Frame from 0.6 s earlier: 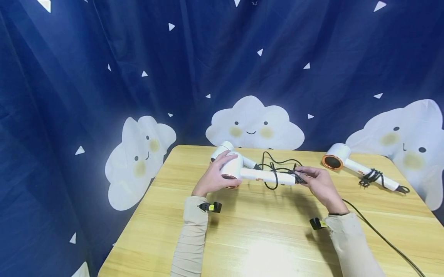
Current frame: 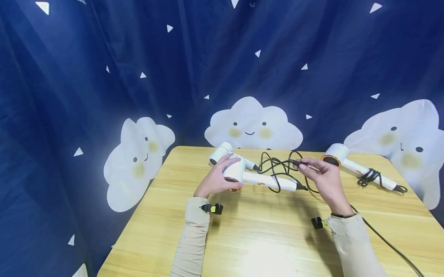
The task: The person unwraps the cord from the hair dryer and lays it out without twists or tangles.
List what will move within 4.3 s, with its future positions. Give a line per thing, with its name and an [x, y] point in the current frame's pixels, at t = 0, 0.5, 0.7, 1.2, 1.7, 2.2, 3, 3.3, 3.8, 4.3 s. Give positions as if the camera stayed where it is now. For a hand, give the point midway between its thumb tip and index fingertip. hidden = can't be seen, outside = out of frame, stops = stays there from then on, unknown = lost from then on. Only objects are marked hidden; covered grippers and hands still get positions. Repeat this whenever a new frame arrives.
white hair dryer with copper ring and black cord: [248, 178] [246, 176] [245, 174] [242, 171] [243, 170] [239, 168] [244, 177] [247, 180] [245, 178] [236, 165]
left hand: [241, 173] [239, 171] [238, 170] [235, 168] [234, 166] [229, 164] [235, 172] [239, 175] [237, 172] [225, 162]
right hand: [299, 164] [295, 170] [290, 176] [283, 185] [280, 193] [287, 184] [299, 169] [303, 164] [296, 174] [288, 198]

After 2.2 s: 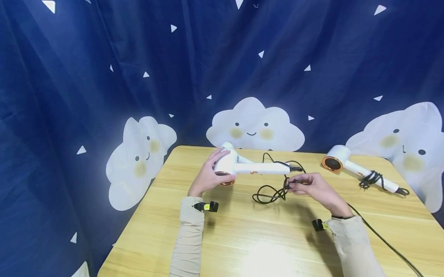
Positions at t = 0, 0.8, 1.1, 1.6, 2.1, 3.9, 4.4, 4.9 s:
white hair dryer with copper ring and black cord: [241, 168] [246, 177] [249, 180] [247, 178] [238, 165] [196, 172] [201, 177] [207, 175]
left hand: [231, 165] [237, 172] [241, 175] [239, 173] [227, 162] [184, 171] [192, 173] [198, 169]
right hand: [289, 184] [301, 170] [305, 165] [299, 174] [290, 199] unknown

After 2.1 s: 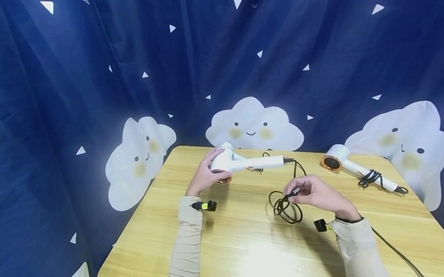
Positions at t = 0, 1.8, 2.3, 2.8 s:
white hair dryer with copper ring and black cord: [237, 165] [195, 172] [201, 177] [206, 175]
left hand: [226, 162] [184, 171] [192, 173] [198, 169]

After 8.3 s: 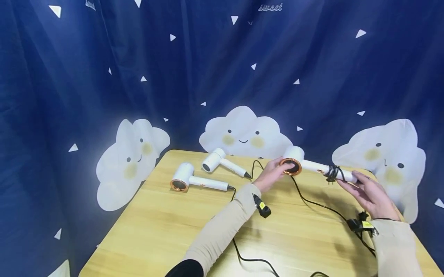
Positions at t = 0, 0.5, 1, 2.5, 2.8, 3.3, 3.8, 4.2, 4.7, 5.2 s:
white hair dryer with orange ring and black cord: [313, 166] [284, 165] [258, 171] [241, 181] [242, 182] [243, 186] [243, 187] [241, 186] [238, 183] [235, 182]
left hand: [292, 162] [258, 163] [240, 163] [232, 178] [232, 178] [234, 182] [234, 182] [233, 181] [229, 179] [227, 178]
right hand: [354, 174] [323, 169] [297, 171] [286, 175] [279, 180] [274, 195] [286, 182] [288, 181] [282, 191] [271, 209]

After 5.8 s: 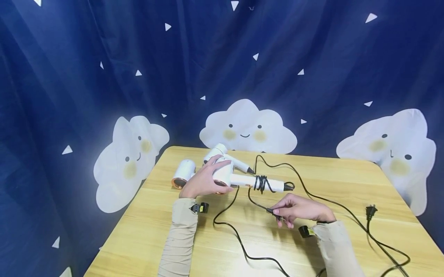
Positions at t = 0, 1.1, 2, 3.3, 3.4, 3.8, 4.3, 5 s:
right hand: [272, 215] [290, 180] [296, 177] [276, 216] [275, 217] [276, 213] [282, 204] [288, 182]

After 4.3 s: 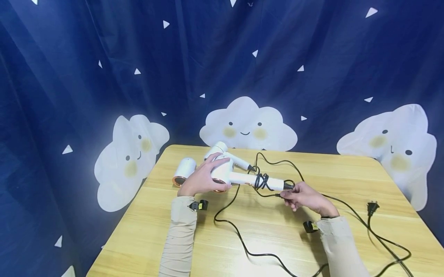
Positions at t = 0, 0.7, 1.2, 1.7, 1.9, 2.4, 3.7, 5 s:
right hand: [283, 201] [288, 179] [292, 171] [295, 167] [294, 167] [290, 173] [292, 201] [281, 184]

